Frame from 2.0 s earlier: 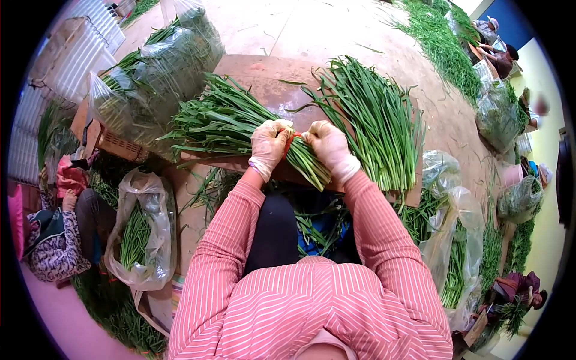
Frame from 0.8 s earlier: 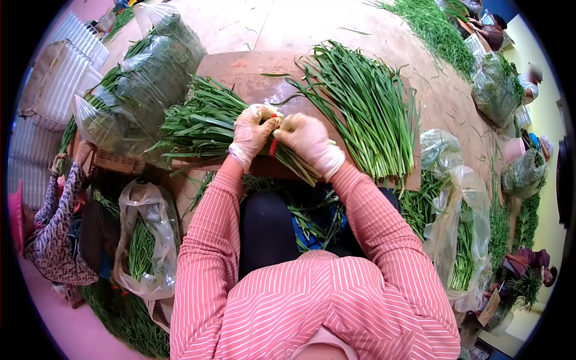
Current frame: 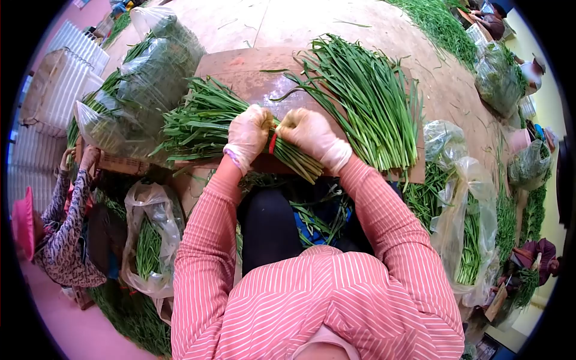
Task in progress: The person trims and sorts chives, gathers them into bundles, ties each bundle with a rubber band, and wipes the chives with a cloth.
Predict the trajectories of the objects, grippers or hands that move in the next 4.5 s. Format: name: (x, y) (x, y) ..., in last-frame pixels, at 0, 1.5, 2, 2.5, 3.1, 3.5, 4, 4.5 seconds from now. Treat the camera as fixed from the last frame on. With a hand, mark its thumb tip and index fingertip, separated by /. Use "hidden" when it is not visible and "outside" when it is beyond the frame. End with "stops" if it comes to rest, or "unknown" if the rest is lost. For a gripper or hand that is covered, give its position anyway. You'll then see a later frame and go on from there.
tied bundle of chives: (234, 128) (247, 130) (247, 124) (336, 177) stops
left hand: (268, 123)/(269, 118) (274, 132)/(267, 138) (271, 137)/(262, 143) (289, 142)/(289, 128) (300, 150)/(303, 137) (252, 127)/(253, 128) (252, 149)/(249, 157) (252, 149)/(247, 155)
right hand: (280, 132)/(286, 130) (284, 126)/(285, 121) (282, 120)/(291, 114) (425, 227)/(431, 226) (439, 237)/(438, 239) (446, 241)/(443, 239) (395, 273)/(393, 272) (378, 266)/(376, 268)

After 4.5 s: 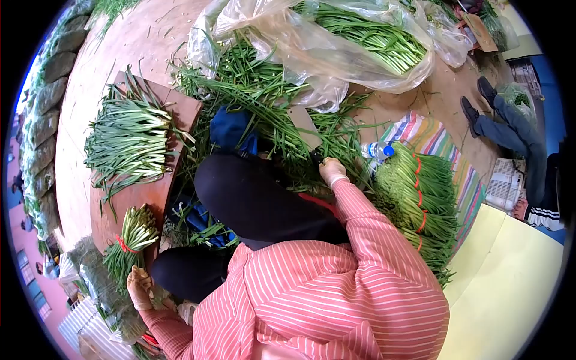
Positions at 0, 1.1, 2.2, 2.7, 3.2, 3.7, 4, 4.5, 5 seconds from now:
tied bundle of chives: (128, 247) (128, 247) (128, 247) (128, 247) (128, 247) (125, 263) (129, 264) (130, 266) (127, 257)
red tie band: (123, 245) (123, 245) (123, 245) (123, 245) (123, 245) (131, 245) (135, 244) (143, 252) (137, 247)
blue cloth: (216, 175) (216, 175) (198, 185) (164, 280) (155, 270) (135, 216) (147, 215) (141, 241) (150, 228)
left hand: (131, 268)/(137, 269) (155, 254)/(160, 254) (179, 243)/(184, 246) (173, 290)/(135, 256) (140, 277)/(132, 261) (142, 251)/(113, 237) (147, 255)/(117, 244) (145, 259)/(127, 255) (140, 257)/(119, 246)
right hand: (320, 164)/(324, 164) (265, 123)/(267, 116) (199, 109)/(204, 108) (140, 319)/(121, 300) (138, 253)/(112, 240) (146, 258)/(118, 247) (162, 230)/(138, 231) (120, 255)/(104, 244) (165, 235)/(153, 235)

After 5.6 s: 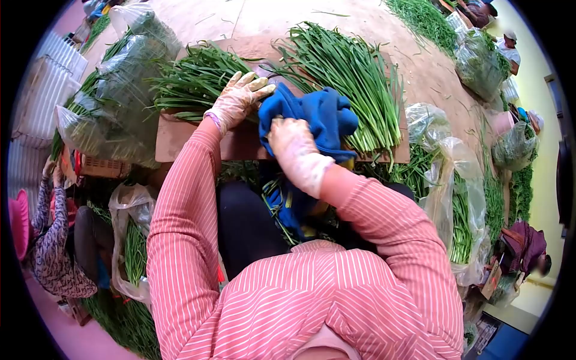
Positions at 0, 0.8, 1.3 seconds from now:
tied bundle of chives: (232, 90) (244, 92) (207, 107)
red tie band: (260, 123) (274, 110) (260, 116)
blue cloth: (308, 130) (367, 164) (311, 137)
left hand: (253, 102)/(272, 88) (258, 123)/(291, 86) (239, 130)/(260, 101)
right hand: (281, 136)/(280, 135) (390, 177)/(407, 130) (329, 148)/(330, 94)

